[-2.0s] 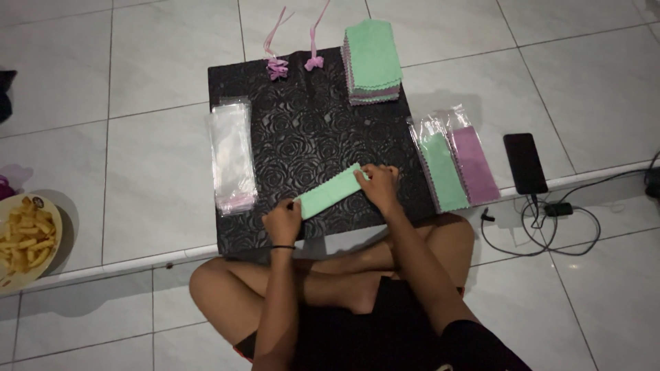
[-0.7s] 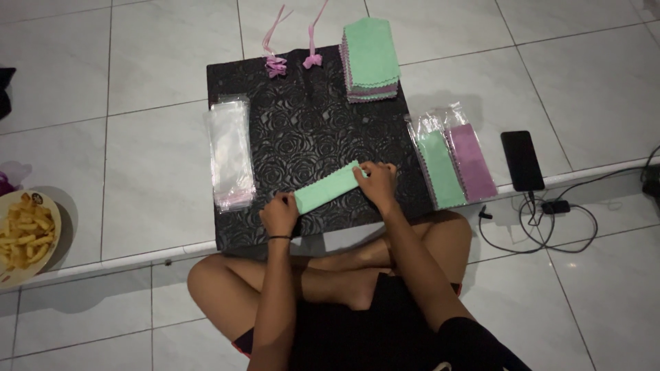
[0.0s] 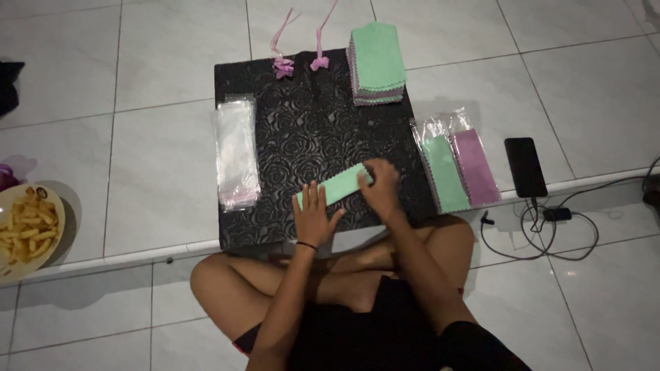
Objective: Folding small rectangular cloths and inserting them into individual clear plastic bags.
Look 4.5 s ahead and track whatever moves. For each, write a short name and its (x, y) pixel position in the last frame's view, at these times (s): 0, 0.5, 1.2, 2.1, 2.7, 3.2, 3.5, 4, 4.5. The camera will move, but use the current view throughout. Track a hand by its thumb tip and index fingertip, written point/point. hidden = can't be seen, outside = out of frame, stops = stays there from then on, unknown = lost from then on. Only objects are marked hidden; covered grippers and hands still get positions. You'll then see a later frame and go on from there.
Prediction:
clear plastic bag: (238, 154) (238, 154) (238, 154) (238, 154) (241, 150) (242, 162) (278, 198) (305, 213) (325, 229)
left hand: (344, 211)/(322, 187) (330, 213)/(308, 186) (311, 207)/(303, 188) (259, 184)/(255, 180) (247, 177)/(243, 178) (251, 191)/(253, 189) (278, 214)/(283, 214) (307, 224)/(315, 221) (314, 235)/(303, 221)
right hand: (359, 176)/(365, 164) (334, 194)/(340, 173) (298, 223)/(302, 191) (327, 196)/(334, 173) (329, 196)/(336, 174) (329, 196)/(336, 175) (325, 225)/(326, 204) (325, 237)/(318, 220) (349, 219)/(343, 222)

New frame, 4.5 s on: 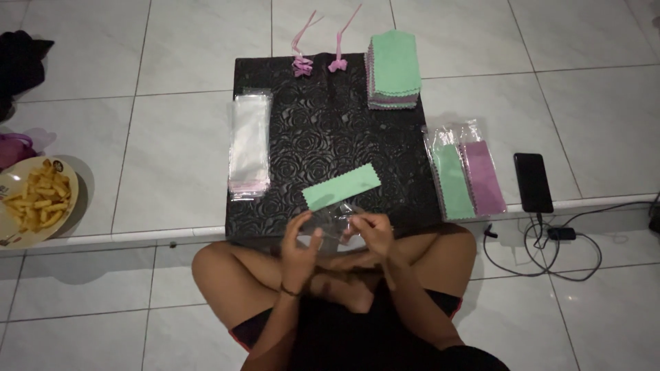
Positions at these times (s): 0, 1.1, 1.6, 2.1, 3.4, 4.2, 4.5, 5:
clear plastic bag: (332, 225) (337, 231) (338, 234) (336, 232) (349, 221) (343, 219) stops
left hand: (321, 230)/(311, 215) (322, 229)/(325, 231) (327, 232)/(323, 233) (324, 233)/(321, 233) (313, 235)/(326, 222) (301, 231)/(304, 231) (305, 232)/(305, 232) (298, 232)/(297, 230)
right hand: (355, 219)/(349, 222) (353, 229)/(351, 230) (354, 227)/(352, 225) (359, 229)/(351, 225) (360, 205)/(366, 208) (379, 201)/(382, 201) (381, 205)/(382, 206) (381, 205)/(384, 206)

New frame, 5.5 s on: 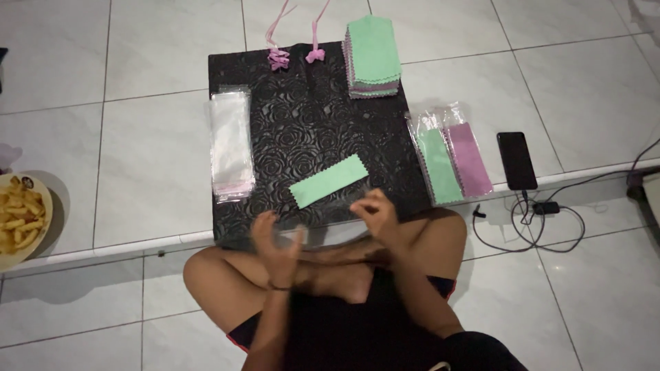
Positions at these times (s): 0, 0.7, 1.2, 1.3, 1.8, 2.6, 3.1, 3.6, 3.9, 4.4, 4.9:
clear plastic bag: (325, 217) (344, 215) (338, 218) (338, 219) (339, 219) (332, 229) (336, 228) (338, 227) (338, 228) (335, 227) (341, 226)
left hand: (302, 227)/(275, 214) (346, 231)/(336, 202) (347, 230)/(325, 202) (345, 231)/(325, 201) (346, 233)/(328, 203) (339, 231)/(327, 218) (332, 227)/(330, 229) (333, 225)/(331, 231) (337, 227)/(333, 232) (341, 242)/(321, 207) (346, 235)/(335, 217)
right hand: (350, 209)/(353, 208) (337, 231)/(341, 224) (339, 235)/(344, 232) (338, 234)/(343, 233) (339, 232)/(340, 227) (337, 239)/(335, 226) (335, 242)/(335, 225) (341, 239)/(343, 231) (339, 241)/(338, 231) (340, 241)/(339, 238) (336, 241)/(337, 236)

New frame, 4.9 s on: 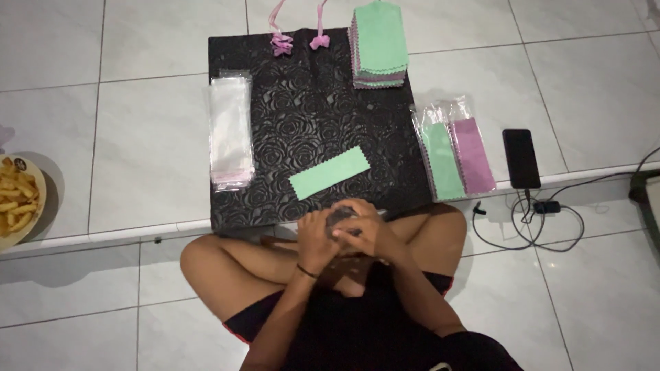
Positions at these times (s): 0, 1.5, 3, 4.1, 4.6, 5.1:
mint green cloth with zigzag edges: (329, 172) (334, 171) (354, 169) (371, 181) (370, 183) (363, 186)
clear plastic bag: (339, 222) (306, 227) (307, 217) (326, 208) (331, 209) (333, 211)
left hand: (344, 230)/(333, 212) (318, 229)/(297, 220) (320, 221)/(299, 208) (338, 216)/(319, 194) (339, 218)/(327, 196) (340, 220)/(330, 196)
right hand: (334, 236)/(335, 232) (317, 189)/(314, 168) (333, 180)/(328, 178) (339, 201)/(336, 202) (340, 207)/(340, 206) (340, 207)/(348, 211)

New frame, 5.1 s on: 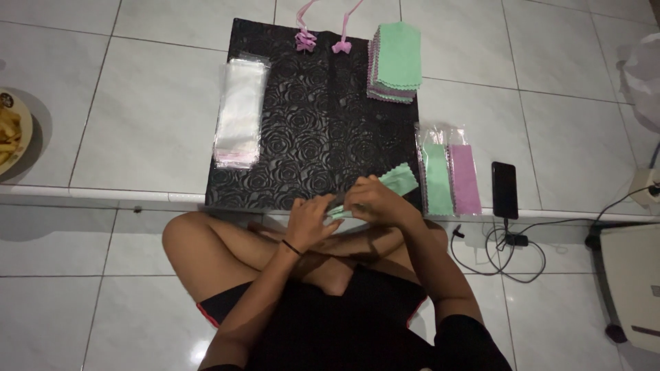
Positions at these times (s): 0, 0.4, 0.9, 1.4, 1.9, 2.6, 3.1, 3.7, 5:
mint green cloth with zigzag edges: (377, 191) (378, 193) (373, 198) (363, 202) (361, 203) (341, 213) (340, 217) (338, 219) (333, 191)
clear plastic bag: (334, 211) (337, 215) (340, 215) (358, 204) (361, 203) (344, 211) (340, 216) (340, 217) (336, 187)
left hand: (340, 221)/(334, 197) (344, 230)/(339, 205) (339, 221)/(340, 209) (329, 216)/(333, 207) (348, 221)/(344, 204) (337, 217)/(337, 206) (344, 221)/(337, 190) (336, 236)/(334, 222) (323, 225)/(326, 206)
right hand: (348, 207)/(356, 213) (347, 208)/(353, 211) (343, 209)/(352, 215) (403, 204)/(388, 189) (386, 196)/(384, 187) (350, 205)/(347, 199) (352, 213)/(349, 206) (351, 218)/(356, 200) (365, 171)/(359, 155)

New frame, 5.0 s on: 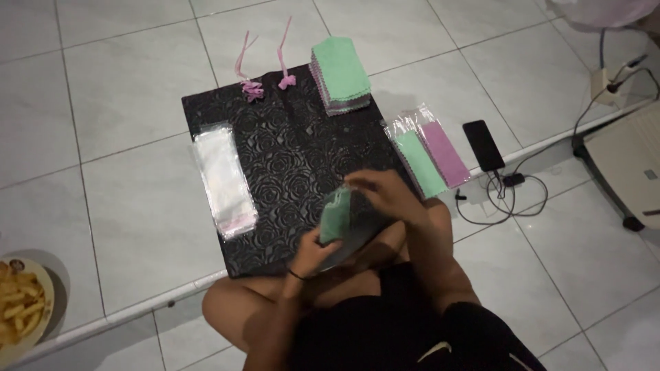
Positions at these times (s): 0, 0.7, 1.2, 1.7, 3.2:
mint green cloth with zigzag edges: (335, 216) (334, 233) (338, 238) (344, 225) (448, 156)
clear plastic bag: (336, 211) (332, 225) (335, 237) (331, 219) (443, 148)
left hand: (339, 247)/(334, 228) (332, 236)/(332, 230) (327, 232)/(329, 243) (326, 205)/(335, 215) (327, 229)/(329, 225)
right hand: (357, 191)/(345, 181) (345, 218)/(344, 180) (344, 232)/(343, 225) (371, 238)/(369, 225) (470, 171)/(475, 169)

